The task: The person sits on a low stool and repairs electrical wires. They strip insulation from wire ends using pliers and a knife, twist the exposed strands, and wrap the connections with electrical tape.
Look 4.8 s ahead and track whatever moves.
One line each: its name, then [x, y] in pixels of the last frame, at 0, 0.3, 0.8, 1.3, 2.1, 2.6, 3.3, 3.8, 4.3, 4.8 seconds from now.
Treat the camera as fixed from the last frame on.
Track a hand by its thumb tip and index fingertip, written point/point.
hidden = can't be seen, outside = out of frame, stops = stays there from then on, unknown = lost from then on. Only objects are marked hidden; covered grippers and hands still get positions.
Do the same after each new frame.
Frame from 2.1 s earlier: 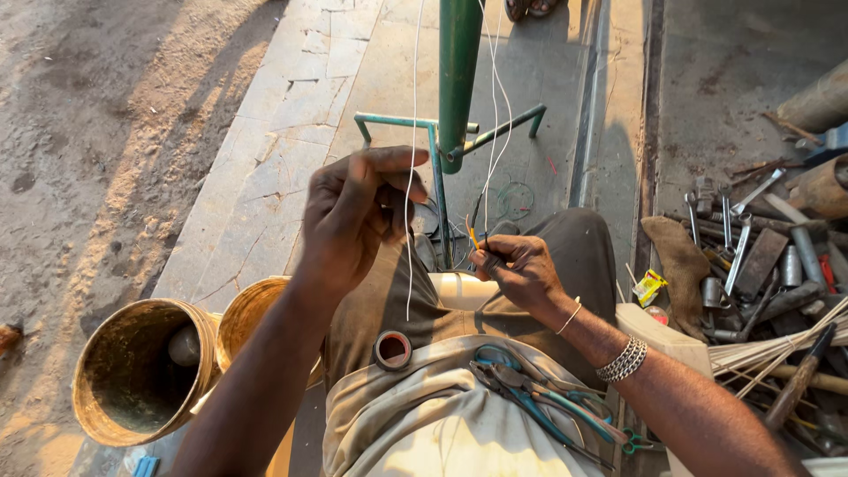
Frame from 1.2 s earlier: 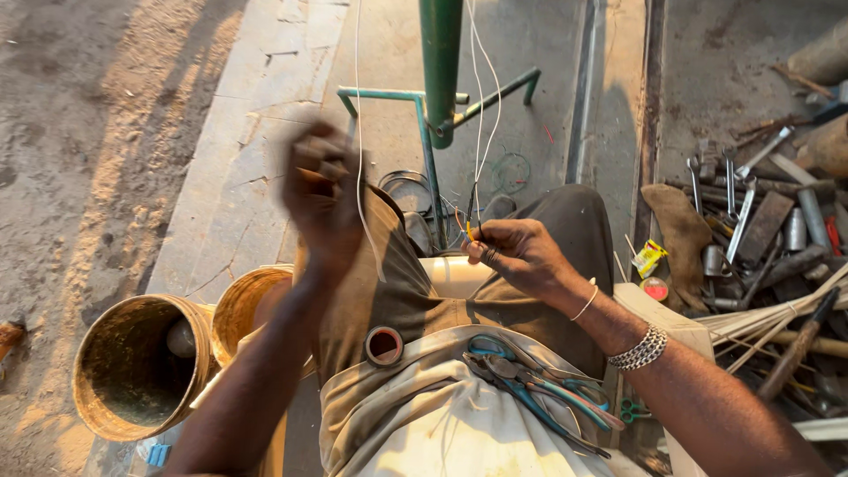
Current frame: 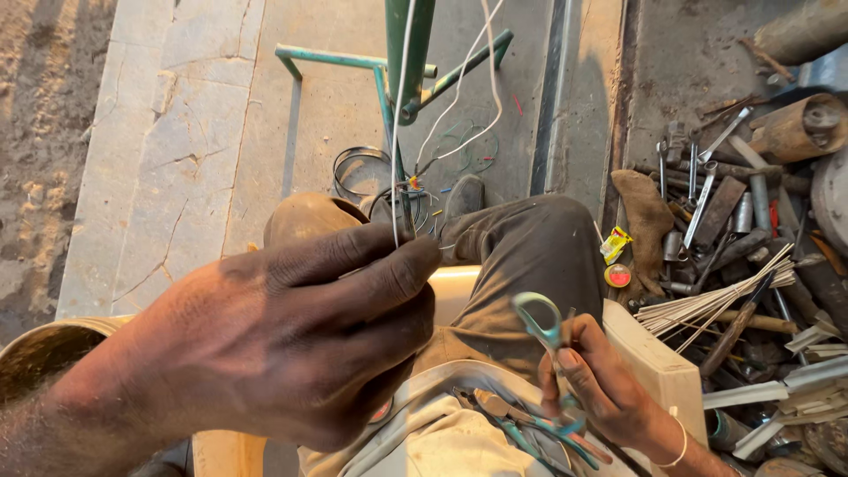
white wire with loose end: [395, 172] [411, 160] [380, 159] [386, 146] [384, 140] [286, 124] [337, 143] [321, 133] [313, 117] [245, 85]
teal-handled scissors: [556, 364] [515, 304] [537, 293] [587, 305] [580, 313] [753, 237] [499, 267] [537, 237] [561, 288] [722, 264]
left hand: [387, 349]/[402, 314] [408, 378]/[391, 366] [478, 372]/[489, 348] [487, 359]/[491, 346] [483, 351]/[495, 329] [450, 352]/[397, 358] [474, 321]/[455, 317] [477, 321]/[438, 342] [435, 317]/[426, 316] [375, 334]/[376, 313]
right hand: [559, 355]/[553, 355] [532, 331]/[522, 326] [501, 282]/[498, 270] [532, 302]/[546, 289] [514, 365]/[533, 307] [754, 243]/[727, 258] [548, 264]/[486, 287] [585, 222]/[548, 255] [481, 304]/[520, 262] [515, 285]/[539, 275]

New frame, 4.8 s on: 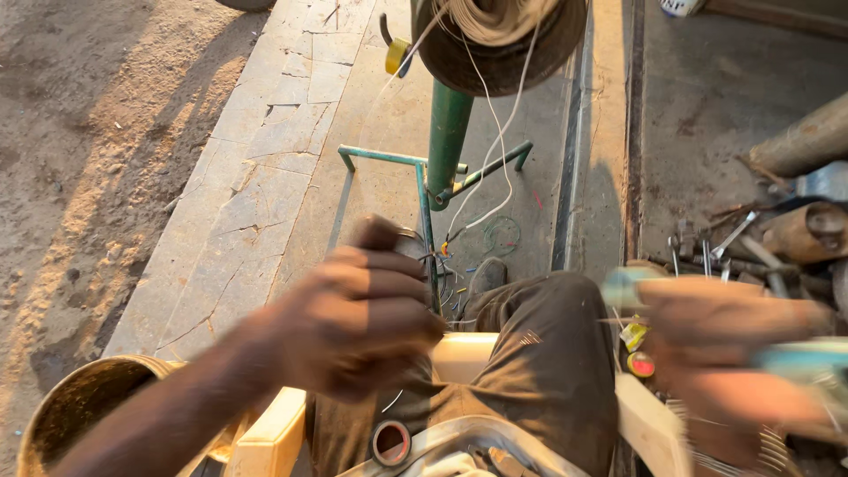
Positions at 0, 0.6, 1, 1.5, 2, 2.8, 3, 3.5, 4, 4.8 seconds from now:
white wire with loose end: [360, 166] [385, 193] [399, 195] [371, 200] [475, 161] [649, 266] [438, 167] [410, 172] [411, 185] [400, 185]
black cable with yellow, red and blue leads: [445, 246] [445, 246] [445, 246] [445, 246] [466, 289] [506, 371] [489, 327] [504, 314] [510, 311] hidden
teal-handled scissors: [729, 331] [526, 312] [591, 301] outside outside [521, 463] stops
left hand: [430, 360]/[434, 341] [496, 359]/[452, 354] [489, 360]/[459, 362] [450, 337]/[452, 319] [549, 290]/[557, 278] [606, 286]/[620, 268] [492, 276]/[490, 263] [509, 277]/[514, 265] [515, 284]/[515, 271] [511, 313]/[524, 292]
right hand: [544, 340]/[566, 333] [520, 349]/[504, 341] [595, 328]/[573, 331] outside [431, 292]/[428, 262] [585, 309]/[575, 288] [551, 316]/[543, 303] [552, 284]/[538, 268] [555, 284]/[541, 275] [561, 287]/[544, 279]

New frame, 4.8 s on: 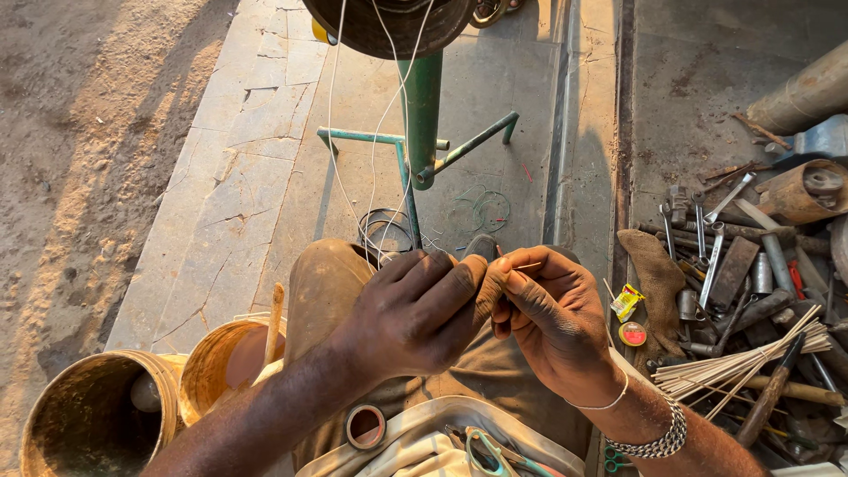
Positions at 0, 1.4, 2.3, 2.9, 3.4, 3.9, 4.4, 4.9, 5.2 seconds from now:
white wire with loose end: [339, 183] [357, 168] [345, 165] [368, 170] [364, 170] [356, 171] [404, 167] [413, 160] [370, 160]
black cable with yellow, red and blue leads: hidden hidden [481, 311] [483, 324] [484, 320] [479, 324] [483, 331] [479, 337] [477, 341]
left hand: [468, 310]/[478, 287] [502, 283]/[494, 266] [500, 290]/[506, 258] [498, 306]/[498, 295] [499, 306]/[505, 288] [497, 303]/[506, 262] [510, 303]/[513, 301] [512, 319]/[503, 313] [504, 314]/[503, 279]
right hand: [521, 278]/[504, 271] [523, 279]/[520, 267] [530, 281]/[528, 271] [534, 291]/[526, 283] [529, 295]/[523, 288] [536, 291]/[530, 281] [548, 297]/[537, 287] [537, 306]/[532, 301] [539, 302]/[532, 294]

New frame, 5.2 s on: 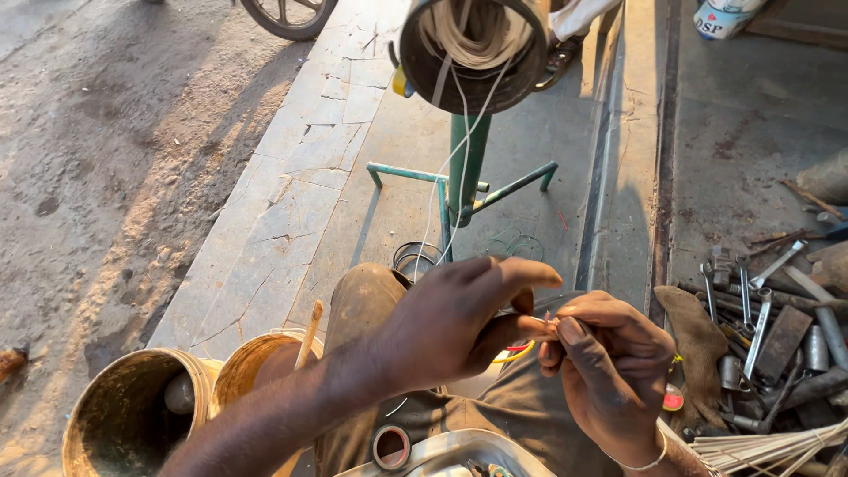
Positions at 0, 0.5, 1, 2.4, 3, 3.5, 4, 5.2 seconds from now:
white wire with loose end: [431, 179] [462, 180] [431, 171] [433, 187] [430, 189] [438, 190] [392, 184] [420, 187]
black cable with yellow, red and blue leads: [514, 351] [514, 344] [518, 345] [530, 330] [542, 332] [540, 333] [535, 345] [529, 343]
left hand: [540, 331]/[542, 298] [537, 319]/[535, 316] [526, 331]/[533, 315] [526, 318]/[518, 304] [530, 319]/[515, 309] [519, 326]/[502, 319] [501, 338]/[518, 329] [514, 336]/[513, 324]
right hand: [573, 327]/[567, 318] [574, 320]/[564, 312] [562, 324]/[554, 318] [547, 313]/[538, 294] [551, 291]/[548, 278] [542, 308]/[542, 301] [544, 337]/[537, 340] [541, 321]/[542, 306]

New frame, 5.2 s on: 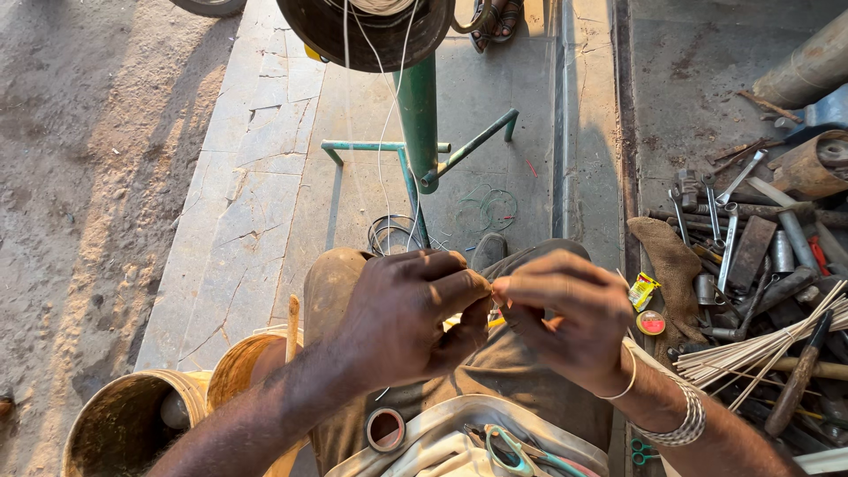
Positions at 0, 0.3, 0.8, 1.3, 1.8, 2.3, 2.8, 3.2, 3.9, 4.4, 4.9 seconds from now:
white wire with loose end: [355, 179] [340, 170] [333, 171] [344, 175] [340, 181] [348, 180] [348, 183] [345, 183] [360, 182] [394, 141] [392, 154]
black cable with yellow, red and blue leads: [496, 319] [504, 322] [516, 306] [493, 322] [496, 332] [497, 336] [491, 328] [490, 330] hidden hidden hidden
left hand: [480, 315]/[476, 302] [488, 321]/[481, 295] [487, 326]/[474, 306] [477, 321]/[476, 295] [482, 335]/[475, 304] [481, 336]/[475, 314] [472, 328]/[465, 315] [482, 337]/[466, 318] [474, 317]/[459, 302] [475, 331]/[465, 311] [476, 316]/[464, 305]
right hand: [505, 294]/[502, 279] [524, 298]/[507, 293] [498, 299]/[506, 277] [497, 303]/[506, 284] [505, 318]/[492, 300] [500, 312]/[501, 305] [502, 308]/[501, 288] [512, 309]/[497, 309] [519, 344]/[527, 297] [547, 395]/[540, 353] [617, 383]/[568, 338]

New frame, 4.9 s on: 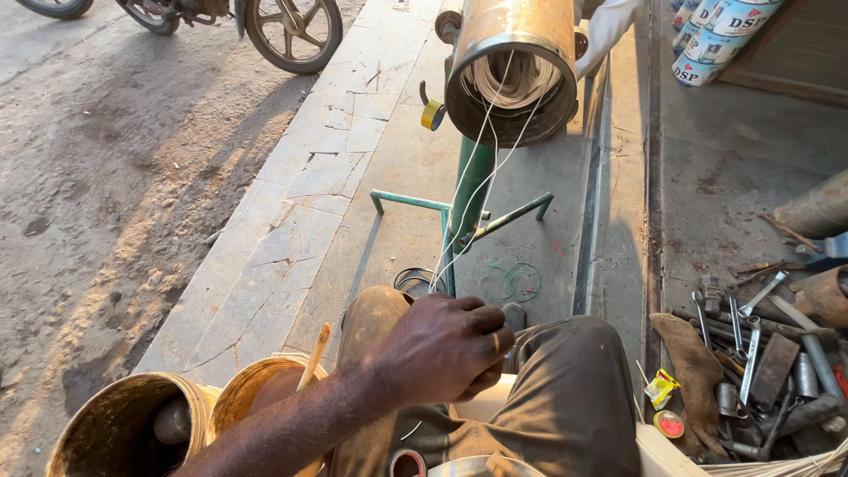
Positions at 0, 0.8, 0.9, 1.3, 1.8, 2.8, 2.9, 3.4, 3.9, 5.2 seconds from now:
white wire with loose end: [454, 199] [427, 202] [428, 203] [443, 193] [385, 168] [398, 176] [399, 175] [471, 167] [417, 168] [454, 162]
black cable with yellow, red and blue leads: hidden [485, 355] [485, 356] [478, 342] [463, 299] hidden hidden hidden [469, 325] hidden
pliers with pinkish handle: hidden [551, 420] [550, 423] [544, 406] [520, 369] [571, 392] [571, 392] [526, 274] [547, 398] [515, 265]
left hand: [506, 357]/[495, 344] [476, 358]/[474, 341] [476, 361]/[477, 342] [505, 337]/[498, 326] [480, 296]/[471, 290] [484, 341]/[479, 320] [483, 345]/[480, 320] [526, 273]/[502, 293] [487, 288]/[473, 284] [526, 265]/[512, 286]
right hand: [632, 448]/[586, 397] outside/[560, 440] outside/[561, 434] [566, 462]/[545, 436] [516, 429]/[498, 370] [654, 460]/[587, 444] [655, 459]/[591, 445] [440, 329]/[460, 297] outside/[522, 416] [431, 289]/[440, 265]

